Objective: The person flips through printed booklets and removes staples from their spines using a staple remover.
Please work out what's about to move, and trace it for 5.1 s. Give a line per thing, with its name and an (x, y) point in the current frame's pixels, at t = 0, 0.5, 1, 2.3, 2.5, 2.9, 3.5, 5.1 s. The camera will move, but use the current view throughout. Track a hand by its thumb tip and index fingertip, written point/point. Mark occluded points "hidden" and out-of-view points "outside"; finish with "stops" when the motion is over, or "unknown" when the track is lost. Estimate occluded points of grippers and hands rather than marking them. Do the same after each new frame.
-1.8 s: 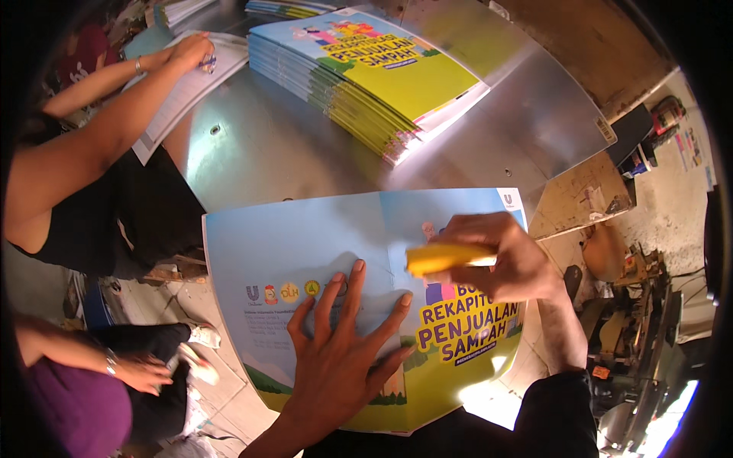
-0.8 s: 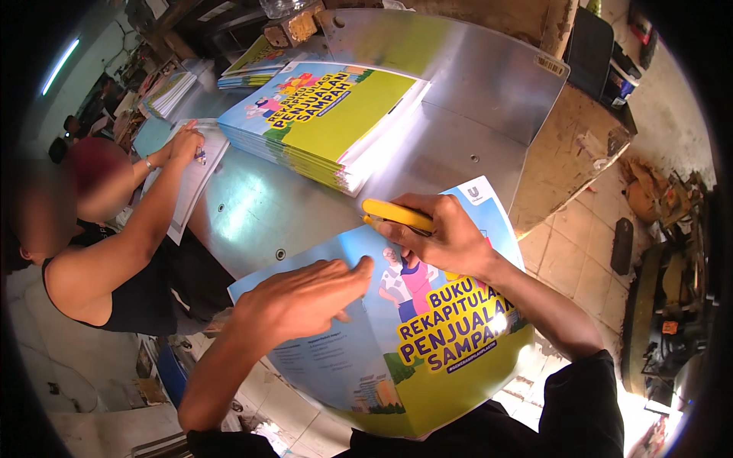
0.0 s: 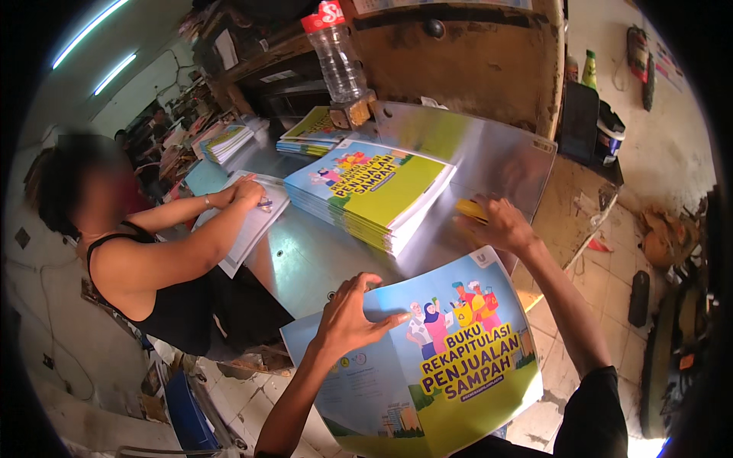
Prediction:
blue and green booklet: (412, 361) (351, 271) (322, 96) (374, 185) stops
blue and green booklet: hidden hidden hidden hidden hidden hidden (331, 121) (262, 89)
left hand: (402, 315)/(375, 275) (188, 217)/(160, 212) unknown
right hand: (464, 220)/(472, 210) (464, 298)/(464, 234) (469, 240)/(465, 170) (414, 154)/(420, 172) (390, 169)/(397, 176) (331, 142)/(327, 139) (353, 144)/(350, 139) (253, 9)/(248, 7)

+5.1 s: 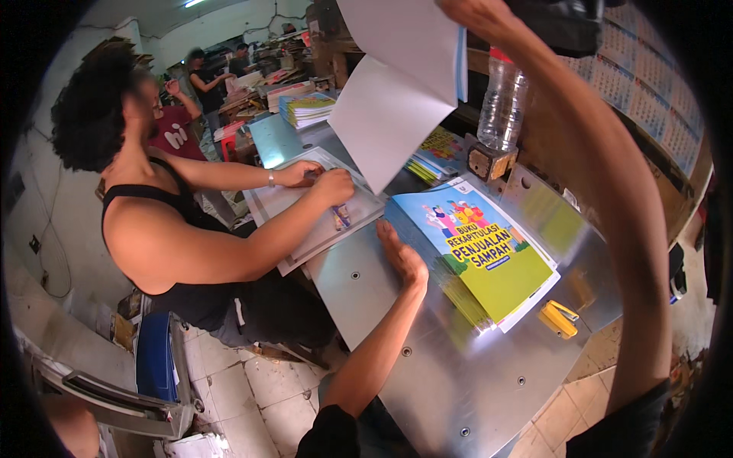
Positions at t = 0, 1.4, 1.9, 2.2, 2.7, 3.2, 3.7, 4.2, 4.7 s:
blue and green booklet: (401, 80) (408, 422) (439, 438) (446, 436) (440, 431) (435, 427) (443, 432) (441, 430) (429, 432)
left hand: (391, 226)/(384, 217) (373, 453)/(362, 428) (397, 449)/(391, 443) (386, 441)/(390, 436) (354, 436)/(379, 430) (376, 432)/(396, 430) (355, 431)/(373, 428) (362, 428)/(382, 419) (350, 427)/(367, 413)
right hand: outside (514, 405)/(524, 382) outside/(519, 432) outside/(516, 437) (508, 448)/(517, 438) (552, 390)/(559, 381) (549, 319)/(565, 304) (555, 319)/(570, 310) (561, 318)/(573, 311)

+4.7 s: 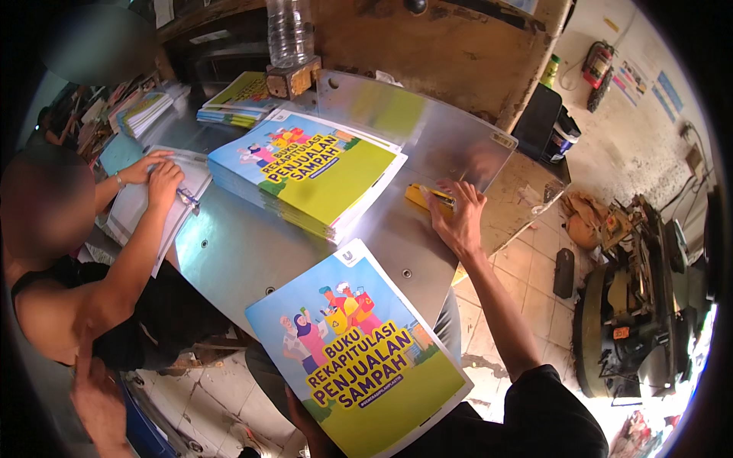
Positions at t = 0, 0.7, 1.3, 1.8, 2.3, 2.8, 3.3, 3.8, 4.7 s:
blue and green booklet: (359, 361) (357, 356) (357, 353) (355, 356) (368, 360) (381, 353) (335, 361) (339, 359) (341, 366)
left hand: (284, 390)/(292, 369) (279, 389)/(289, 370) (281, 380)/(286, 357) (299, 387)/(289, 359) (357, 399)/(331, 365) (375, 390)/(346, 354) (375, 402)/(329, 354) (361, 417)/(330, 357) (237, 415)/(229, 409)
right hand: (427, 196)/(440, 185) (570, 123)/(574, 121) (559, 95)/(557, 88) (570, 96)/(565, 89) (463, 324)/(470, 328) (454, 352)/(441, 347) (397, 405)/(371, 360) (397, 410)/(360, 357) (473, 320)/(462, 306)

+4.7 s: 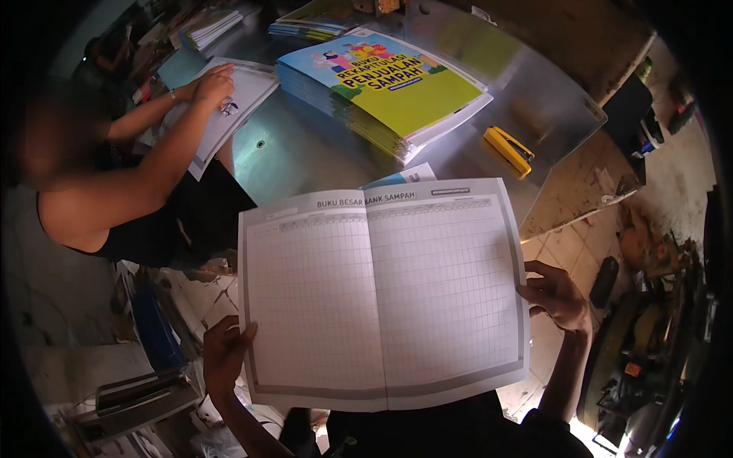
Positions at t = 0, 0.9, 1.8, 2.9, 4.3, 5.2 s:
blue and green booklet: (378, 298) (393, 287) (380, 287) (395, 278) hidden (419, 257)
left hand: (253, 327)/(247, 319) (378, 348)/(350, 301) (341, 425)/(325, 405) (399, 297)/(394, 253) unknown
right hand: (523, 289)/(515, 271) (503, 283)/(510, 260) (508, 277)/(503, 264) (504, 174)/(520, 150) (647, 100)/(646, 98) (644, 142)/(661, 128)

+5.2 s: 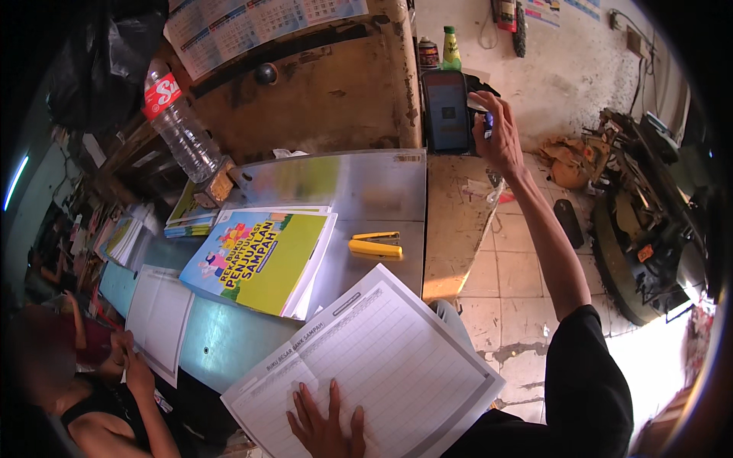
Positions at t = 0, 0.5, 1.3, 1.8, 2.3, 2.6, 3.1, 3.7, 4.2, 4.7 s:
yellow stapler with staple remover tip: (376, 246) (376, 246) (370, 245) (366, 352) (365, 371) (362, 371) (364, 371) (358, 366) (365, 374) (368, 372)
blue and green booklet: (355, 378) (354, 386) (353, 399) (349, 410) (348, 406) stops
right hand: (481, 117)/(483, 88) (472, 131)/(465, 88) (369, 250)/(365, 228) (365, 362)/(343, 351) (370, 381)/(339, 375) (371, 377)/(336, 372) (374, 380)/(339, 374) (349, 381)/(343, 367) (372, 381)/(339, 378) (376, 381)/(344, 375)

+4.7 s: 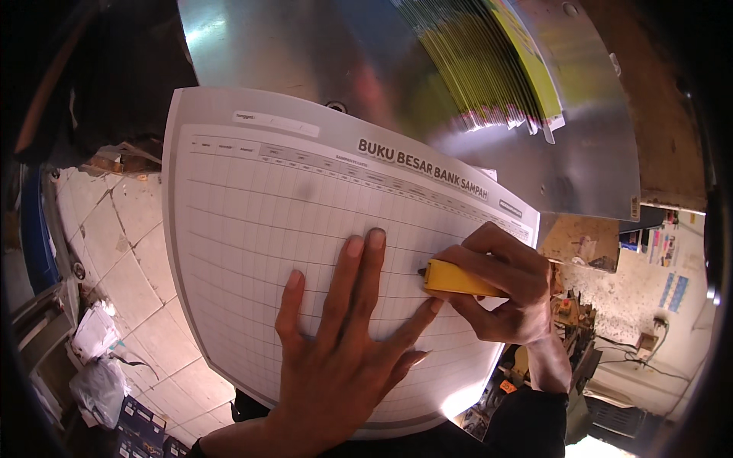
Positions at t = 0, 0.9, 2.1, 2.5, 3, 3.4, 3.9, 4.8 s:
yellow stapler with staple remover tip: (463, 279) (456, 288) (467, 259) (507, 278) (444, 354) stops
blue and green booklet: (364, 272) (364, 274) (366, 271) (370, 279) (372, 277) (351, 267) (352, 260) (348, 260)
right hand: (448, 294)/(444, 253) (446, 297)/(434, 290) (442, 270)/(441, 241) (485, 289)/(484, 239) (428, 364)/(431, 335) (435, 355)/(428, 332) (426, 363)/(423, 333) (427, 355)/(425, 334)

